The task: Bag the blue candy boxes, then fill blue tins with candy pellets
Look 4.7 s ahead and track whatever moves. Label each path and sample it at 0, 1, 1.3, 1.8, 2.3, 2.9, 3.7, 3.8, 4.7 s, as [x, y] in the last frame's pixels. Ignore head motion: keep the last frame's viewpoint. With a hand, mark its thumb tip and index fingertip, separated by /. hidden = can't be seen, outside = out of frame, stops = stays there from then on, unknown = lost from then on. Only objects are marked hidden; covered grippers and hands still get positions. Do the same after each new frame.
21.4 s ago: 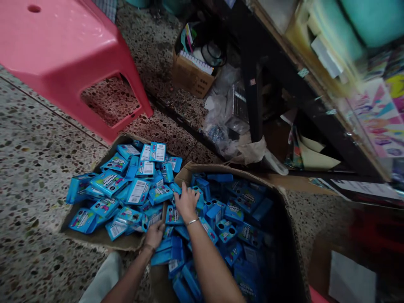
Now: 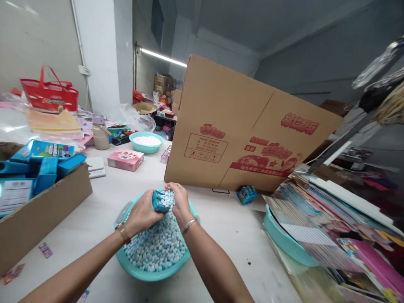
blue candy tin: [160, 206] [164, 207] [164, 208] [141, 234] [158, 224] [162, 208] [163, 207] [156, 211] [156, 214]
blue candy tin: [160, 195] [163, 196] [163, 197] [144, 219] [158, 211] [161, 197] [162, 198] [156, 199] [158, 202]
left hand: [161, 213]/[159, 199] [166, 210]/[162, 198] [167, 212]/[164, 197] [143, 237]/[143, 211] [158, 224]/[159, 212] [160, 214]/[160, 200] [160, 212]/[160, 198] [160, 214]/[158, 197] [164, 216]/[155, 197]
right hand: [169, 186]/[169, 187] [169, 183]/[168, 185] [169, 182]/[167, 185] [171, 214]/[174, 201] [169, 197]/[168, 198] [165, 189]/[165, 191] [165, 186]/[166, 188] [167, 187]/[168, 188] [181, 185]/[169, 186]

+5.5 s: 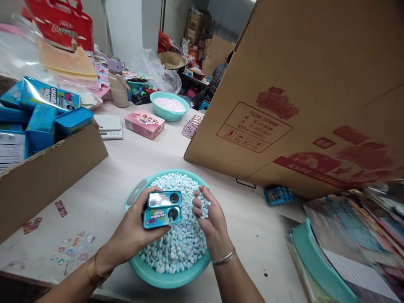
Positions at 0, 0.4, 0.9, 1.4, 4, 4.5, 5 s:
blue candy tin: [162, 217] [180, 203] [188, 208] [181, 201] [146, 159] stops
blue candy tin: [164, 199] [180, 189] [189, 192] [182, 186] [151, 152] stops
blue candy tin: hidden hidden hidden hidden [3, 116] [169, 282] outside
left hand: [168, 223]/[160, 189] [180, 210]/[180, 183] [187, 213]/[188, 187] [189, 221]/[181, 184] unknown
right hand: [200, 186]/[200, 190] [203, 175]/[200, 177] [215, 181]/[212, 181] [217, 187]/[214, 185] [50, 123]/[14, 132] outside unknown

